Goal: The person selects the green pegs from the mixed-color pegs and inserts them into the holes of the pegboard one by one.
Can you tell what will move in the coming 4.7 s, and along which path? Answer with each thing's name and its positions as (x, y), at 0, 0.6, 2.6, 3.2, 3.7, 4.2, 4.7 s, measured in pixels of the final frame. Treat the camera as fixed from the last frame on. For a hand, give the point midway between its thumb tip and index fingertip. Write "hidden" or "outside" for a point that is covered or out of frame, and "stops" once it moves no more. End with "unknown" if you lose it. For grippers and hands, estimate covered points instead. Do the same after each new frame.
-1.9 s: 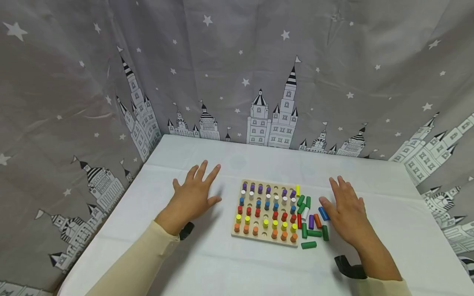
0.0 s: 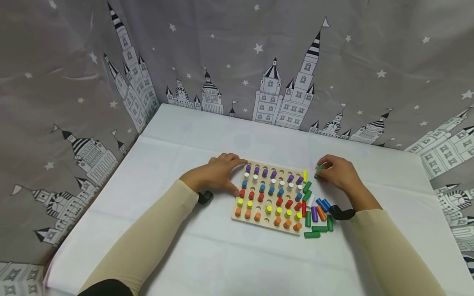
green peg: (318, 172) (317, 164) (250, 161) stops
green peg: (307, 187) (307, 187) (307, 187) (320, 173) (310, 164) (277, 162) (259, 159)

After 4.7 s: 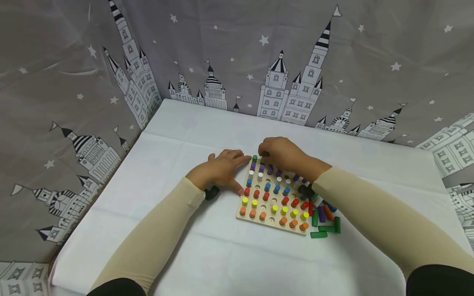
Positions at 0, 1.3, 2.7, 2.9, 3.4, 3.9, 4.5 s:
green peg: hidden (314, 198) (323, 162) (319, 161) (272, 161) stops
right hand: (252, 159) (304, 201) (310, 162) (304, 160) (261, 160) (276, 162) (309, 204)

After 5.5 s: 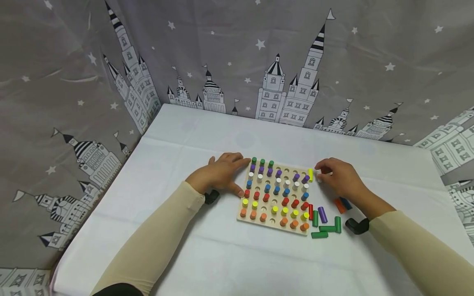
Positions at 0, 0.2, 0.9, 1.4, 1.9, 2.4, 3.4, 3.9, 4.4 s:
green peg: (315, 219) (315, 219) (315, 219) (317, 222) (320, 201) (318, 200) (313, 185) (293, 165) (278, 163)
right hand: (307, 172) (308, 175) (301, 209) (302, 219) (304, 203) (306, 203) (303, 184) (282, 165) (268, 163)

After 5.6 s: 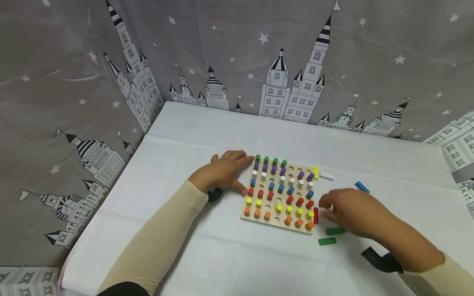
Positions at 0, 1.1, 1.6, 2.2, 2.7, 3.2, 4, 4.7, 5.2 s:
green peg: (327, 241) (321, 191) (317, 183) (290, 162) (292, 165) stops
green peg: (335, 231) (335, 231) (335, 231) (335, 231) (335, 231) (326, 216) (328, 185) (301, 165) (300, 167)
right hand: (308, 215) (309, 193) (308, 181) (279, 163) (301, 185) (313, 217) (317, 184) (291, 166) (296, 166)

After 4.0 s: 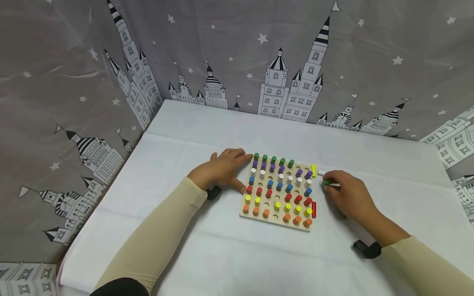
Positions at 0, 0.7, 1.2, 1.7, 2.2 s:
green peg: (326, 183) (299, 163) stops
green peg: (343, 215) (343, 215) (343, 215) (338, 214) (324, 212)
right hand: (315, 182) (289, 165) (294, 164) (330, 217) (314, 214)

